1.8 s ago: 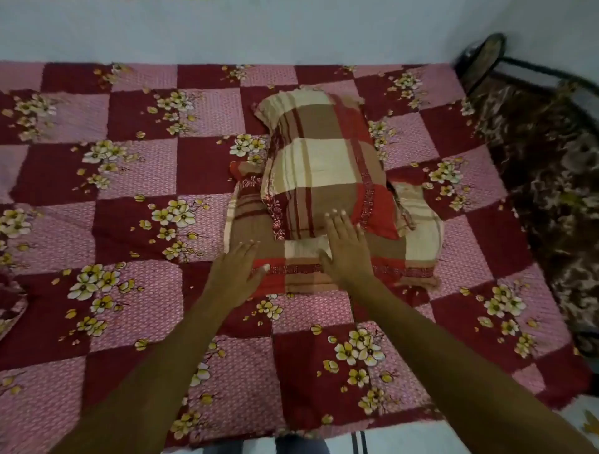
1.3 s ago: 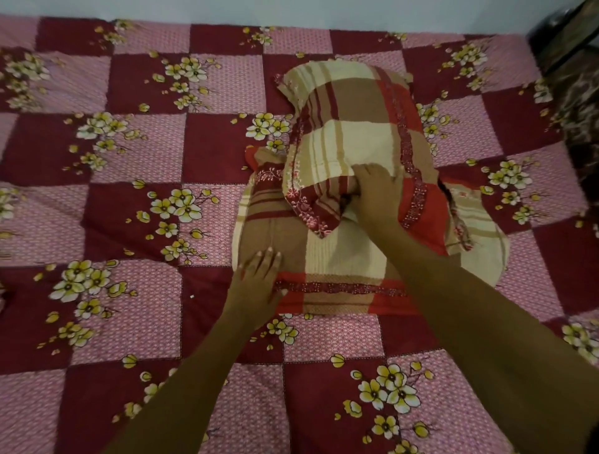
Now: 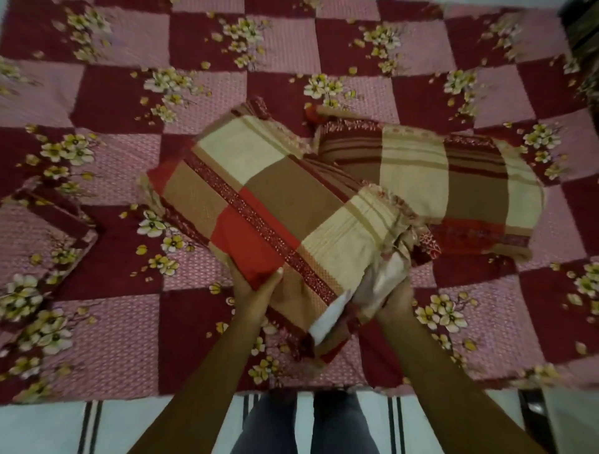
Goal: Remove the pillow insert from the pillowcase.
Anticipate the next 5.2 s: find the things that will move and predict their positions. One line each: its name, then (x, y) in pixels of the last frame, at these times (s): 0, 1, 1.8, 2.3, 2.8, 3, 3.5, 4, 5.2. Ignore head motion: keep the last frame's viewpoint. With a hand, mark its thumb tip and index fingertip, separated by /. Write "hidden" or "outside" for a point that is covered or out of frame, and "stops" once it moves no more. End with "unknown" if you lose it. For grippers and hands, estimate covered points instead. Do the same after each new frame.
plaid pillowcase: (281, 220) (286, 207) (288, 216) (265, 220) (269, 207) (271, 198) (309, 219) (289, 221) (293, 217)
wide white pillow insert: (329, 318) (353, 304) (395, 271) (382, 266) (361, 279) (363, 286) (395, 278) (400, 282) (362, 279)
left hand: (281, 270)/(235, 252) (400, 213)/(394, 193) (298, 244)/(255, 235) (215, 257)/(221, 260) (336, 194)/(321, 190) (336, 184)/(330, 186) (299, 160)/(290, 161) (267, 281)/(253, 275) (293, 174)/(296, 165)
right hand: (401, 269)/(389, 262) (372, 244)/(388, 226) (370, 292)/(384, 283) (397, 271)/(389, 258) (384, 251)/(435, 233) (364, 243)/(391, 230) (421, 268)/(433, 242) (320, 322)/(354, 268) (370, 265)/(389, 228)

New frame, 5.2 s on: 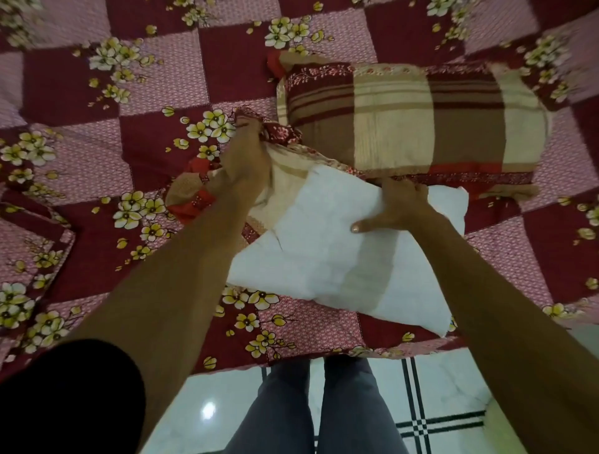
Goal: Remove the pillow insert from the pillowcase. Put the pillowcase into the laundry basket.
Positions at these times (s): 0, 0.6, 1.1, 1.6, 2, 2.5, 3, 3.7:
plaid pillowcase: (267, 187) (226, 183) (234, 206) (234, 206) (234, 206) (234, 206) (236, 195) (162, 146)
wide white pillow insert: (342, 243) (372, 211) (374, 201) (591, 179) (570, 208) (595, 201) stops
left hand: (254, 140)/(257, 128) (252, 187)/(243, 173) (335, 211)/(287, 207) outside/(573, 148) outside/(577, 173) (571, 188)/(571, 182) (245, 207)/(243, 204) (133, 139)/(125, 130)
right hand: (350, 227)/(371, 184) (411, 201)/(430, 198) (441, 200)/(452, 186) outside outside outside (273, 220)/(275, 179) (143, 162)/(131, 133)

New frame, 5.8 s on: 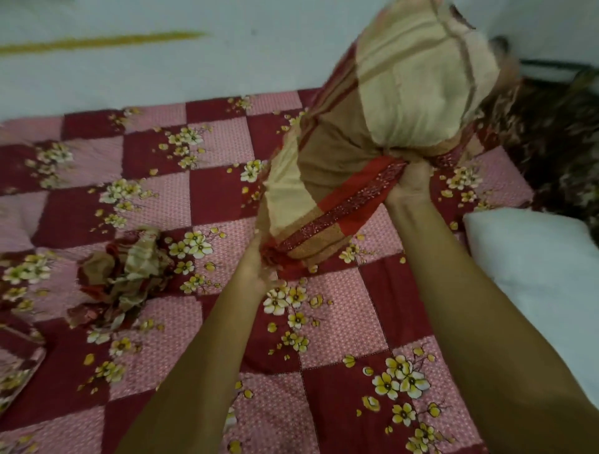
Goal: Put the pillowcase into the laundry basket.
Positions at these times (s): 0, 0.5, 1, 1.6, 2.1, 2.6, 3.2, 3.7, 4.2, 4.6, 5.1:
plaid pillowcase: hidden hidden (307, 287) (313, 274) (314, 271) (320, 270) (314, 274) (320, 265) (316, 259) (320, 259) (322, 251)
narrow off-white pillow insert: hidden hidden (273, 383) (313, 376) (306, 380) (318, 395) (334, 415) (395, 378) (419, 342) (406, 343) (387, 347)

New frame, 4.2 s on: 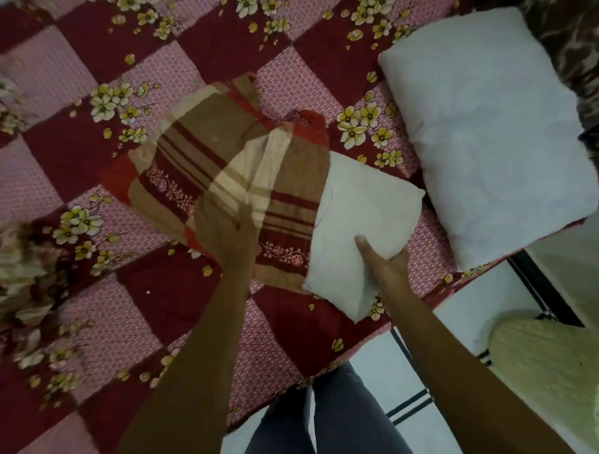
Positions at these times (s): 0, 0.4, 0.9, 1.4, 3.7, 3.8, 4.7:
plaid pillowcase: (229, 183) (229, 184) (223, 176) (203, 163) hidden (120, 216) (137, 216)
narrow off-white pillow insert: (356, 229) (339, 238) (327, 246) (322, 241) (308, 156) (327, 130) (336, 148)
left hand: (241, 203)/(216, 210) (251, 258)/(243, 263) (205, 219)/(185, 205) (266, 132)/(274, 134) unknown
right hand: (356, 237)/(389, 237) (336, 238)/(337, 237) (353, 253)/(411, 235) (314, 209)/(330, 194) (317, 163)/(333, 147) (308, 146)/(334, 126) (242, 218)/(254, 184)

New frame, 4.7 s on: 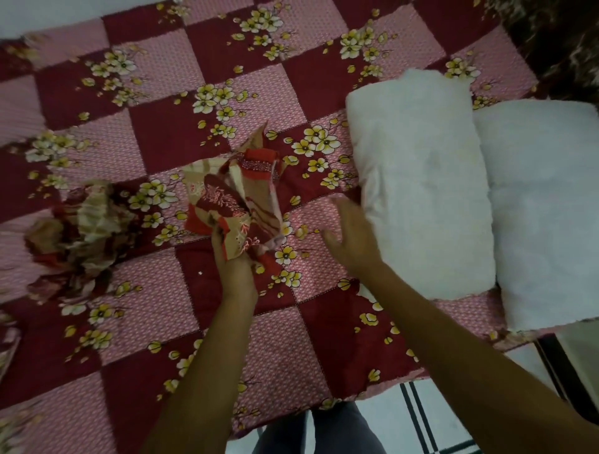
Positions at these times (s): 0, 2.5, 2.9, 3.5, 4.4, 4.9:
plaid pillowcase: (81, 239) outside outside outside hidden hidden
plaid pillowcase: (236, 198) outside outside outside hidden hidden
left hand: (249, 244)/(231, 218) outside outside outside outside outside
right hand: (321, 224)/(335, 198) outside unknown

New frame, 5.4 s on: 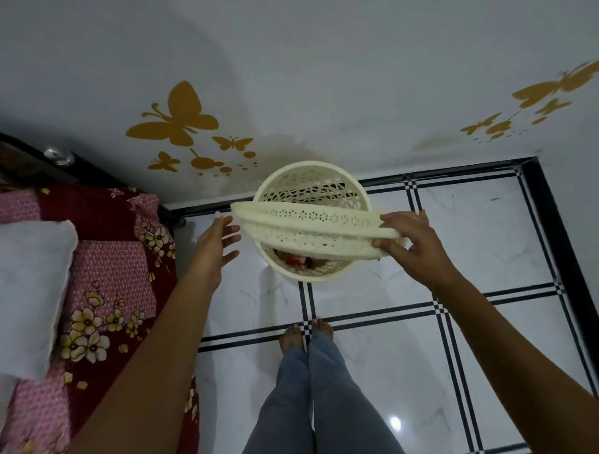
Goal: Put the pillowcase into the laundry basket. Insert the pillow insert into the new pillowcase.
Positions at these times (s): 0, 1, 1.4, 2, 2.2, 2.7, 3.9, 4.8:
narrow off-white pillow insert: (6, 398) (6, 398) (6, 398) (6, 398) (6, 398) (6, 398) outside outside
cream perforated laundry basket lid: (316, 230) (317, 215) (316, 214) (317, 214) (316, 214) (279, 230) hidden hidden
left hand: (223, 214)/(236, 220) (282, 231)/(269, 234) (290, 239)/(267, 239) (295, 238)/(270, 231) (292, 237)/(269, 238) (129, 305)/(128, 298) outside outside
right hand: (374, 242)/(375, 240) (368, 220)/(369, 234) (368, 224)/(377, 229) (356, 219)/(374, 225) (359, 222)/(377, 229) (155, 271)/(160, 279) outside outside

